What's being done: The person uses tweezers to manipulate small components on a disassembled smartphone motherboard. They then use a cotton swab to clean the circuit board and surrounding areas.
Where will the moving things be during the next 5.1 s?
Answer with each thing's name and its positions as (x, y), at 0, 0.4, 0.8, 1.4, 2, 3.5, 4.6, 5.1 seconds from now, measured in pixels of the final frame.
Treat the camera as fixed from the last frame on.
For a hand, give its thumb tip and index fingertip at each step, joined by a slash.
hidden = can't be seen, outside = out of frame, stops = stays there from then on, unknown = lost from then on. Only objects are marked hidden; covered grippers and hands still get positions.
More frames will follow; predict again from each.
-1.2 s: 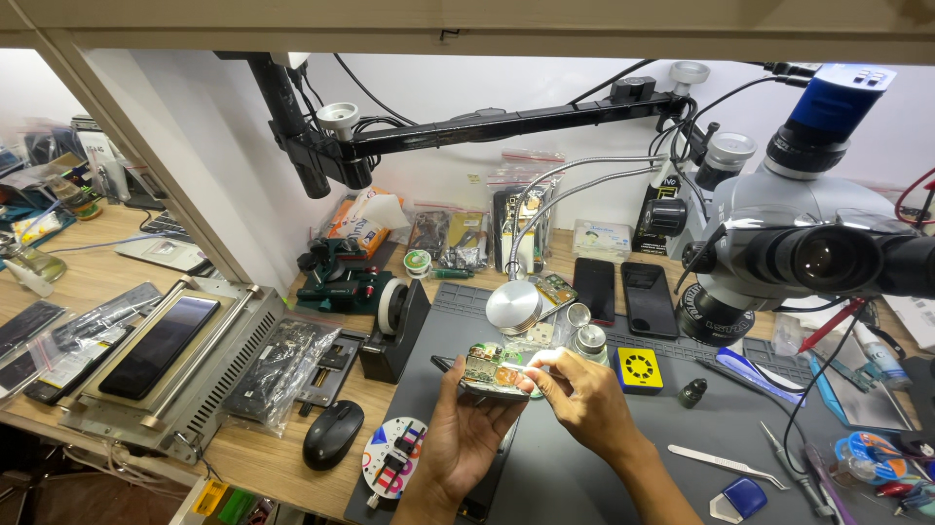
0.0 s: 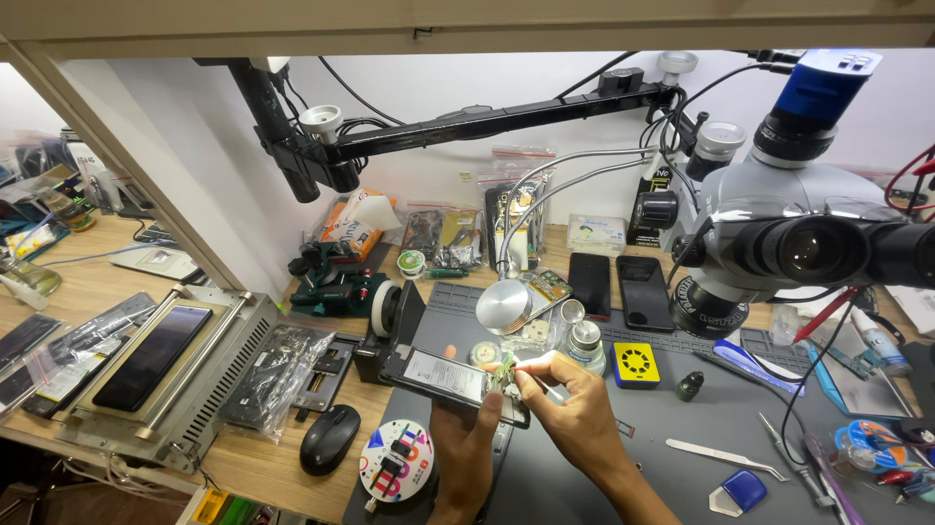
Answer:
opened black smartphone frame: (453, 384) (455, 391) (457, 392) (457, 391) (457, 392) (477, 389) (483, 384) (485, 384)
white cotton swab: (544, 388) (542, 391) (543, 388) (546, 386) (561, 374) (537, 361) stops
left hand: (496, 404)/(449, 361) (508, 414)/(442, 365) (513, 416)/(443, 364) (514, 413)/(439, 363) (517, 415)/(437, 360) (463, 374)/(498, 362) (471, 374)/(504, 366) (474, 376)/(508, 368)
right hand: (522, 385)/(520, 388) (522, 391)/(519, 387) (525, 388)/(520, 384) (527, 387)/(516, 380) (544, 374)/(558, 406) (531, 383)/(534, 378) stops

